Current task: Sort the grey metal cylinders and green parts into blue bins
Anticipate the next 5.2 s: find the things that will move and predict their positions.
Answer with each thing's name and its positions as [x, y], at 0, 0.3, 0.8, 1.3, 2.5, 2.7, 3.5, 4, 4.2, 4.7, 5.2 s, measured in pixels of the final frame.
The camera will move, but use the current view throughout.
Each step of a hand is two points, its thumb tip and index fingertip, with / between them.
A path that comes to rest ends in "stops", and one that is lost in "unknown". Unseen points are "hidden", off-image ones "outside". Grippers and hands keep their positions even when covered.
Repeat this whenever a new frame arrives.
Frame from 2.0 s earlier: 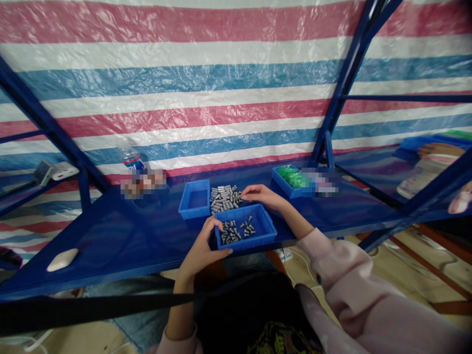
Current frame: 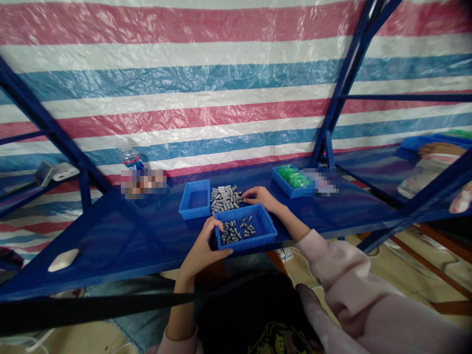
large blue bin of grey cylinders: [245, 228] [245, 228] [245, 228] [247, 232] [250, 243] [250, 243] [251, 239] [251, 238] [250, 236] [243, 225] [244, 226]
small grey metal cylinder: hidden hidden hidden hidden hidden [252, 212] [252, 212] [262, 211] hidden hidden hidden
left hand: [232, 250]/[222, 233] [231, 250]/[222, 233] [231, 250]/[222, 233] [232, 255]/[222, 237] [231, 269]/[223, 244] [232, 270]/[224, 244] [233, 264]/[225, 239] [234, 264]/[226, 239] [234, 261]/[226, 238] [231, 246]/[224, 227] [225, 248]/[224, 228]
right hand: [244, 201]/[241, 199] [245, 195]/[242, 190] [242, 198]/[240, 198] [244, 211]/[239, 207] [238, 218]/[242, 210] [237, 210]/[243, 208] [245, 208]/[243, 206] [249, 213]/[250, 212] [249, 206]/[250, 205] [253, 198]/[253, 198] [249, 203]/[244, 199]

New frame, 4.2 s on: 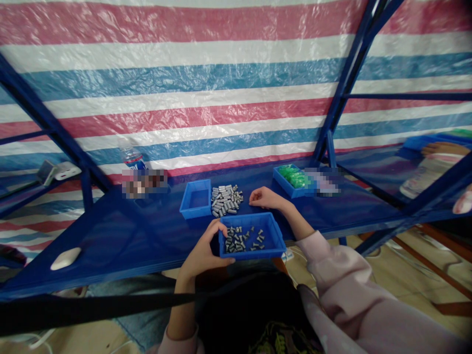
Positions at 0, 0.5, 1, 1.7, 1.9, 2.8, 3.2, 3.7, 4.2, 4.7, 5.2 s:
large blue bin of grey cylinders: [251, 236] [244, 224] stops
left hand: [235, 261]/[226, 237] [231, 246]/[224, 226] [225, 247]/[224, 227] [223, 251]/[223, 233] [223, 251]/[223, 234] [223, 246]/[227, 226] stops
right hand: [249, 205]/[251, 205] [254, 197]/[254, 198] [250, 203]/[245, 199] [242, 204]/[240, 198] [239, 205]/[237, 201] [247, 198]/[245, 197] [246, 195]/[245, 192] [255, 210]/[250, 209] [247, 197]/[243, 195] [248, 196]/[245, 192] [258, 206]/[252, 201]

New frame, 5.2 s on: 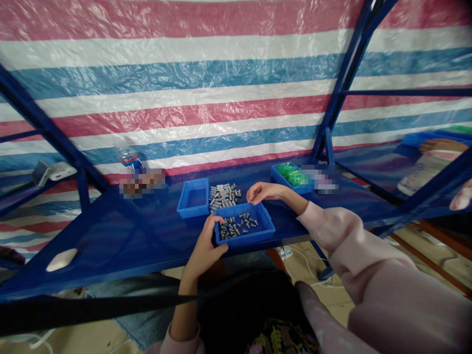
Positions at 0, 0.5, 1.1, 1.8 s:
right hand: [256, 205]/[250, 199] [244, 191]/[243, 192] [242, 199]/[238, 194] [241, 197]/[241, 198]

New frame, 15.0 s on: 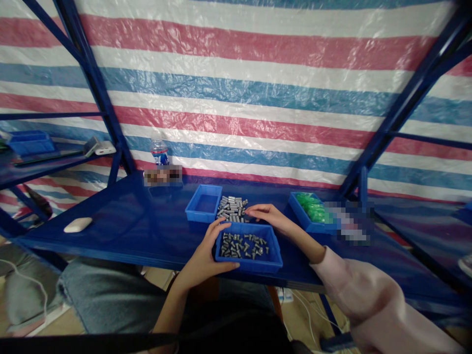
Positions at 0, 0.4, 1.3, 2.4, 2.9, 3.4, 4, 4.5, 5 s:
right hand: [249, 215]/[245, 214] [248, 223]/[243, 217] [250, 213]/[247, 211] [246, 224]/[242, 221] [246, 224]/[242, 221] [245, 222]/[242, 214] [249, 218]/[242, 210] [249, 216]/[249, 216] [253, 220]/[250, 219]

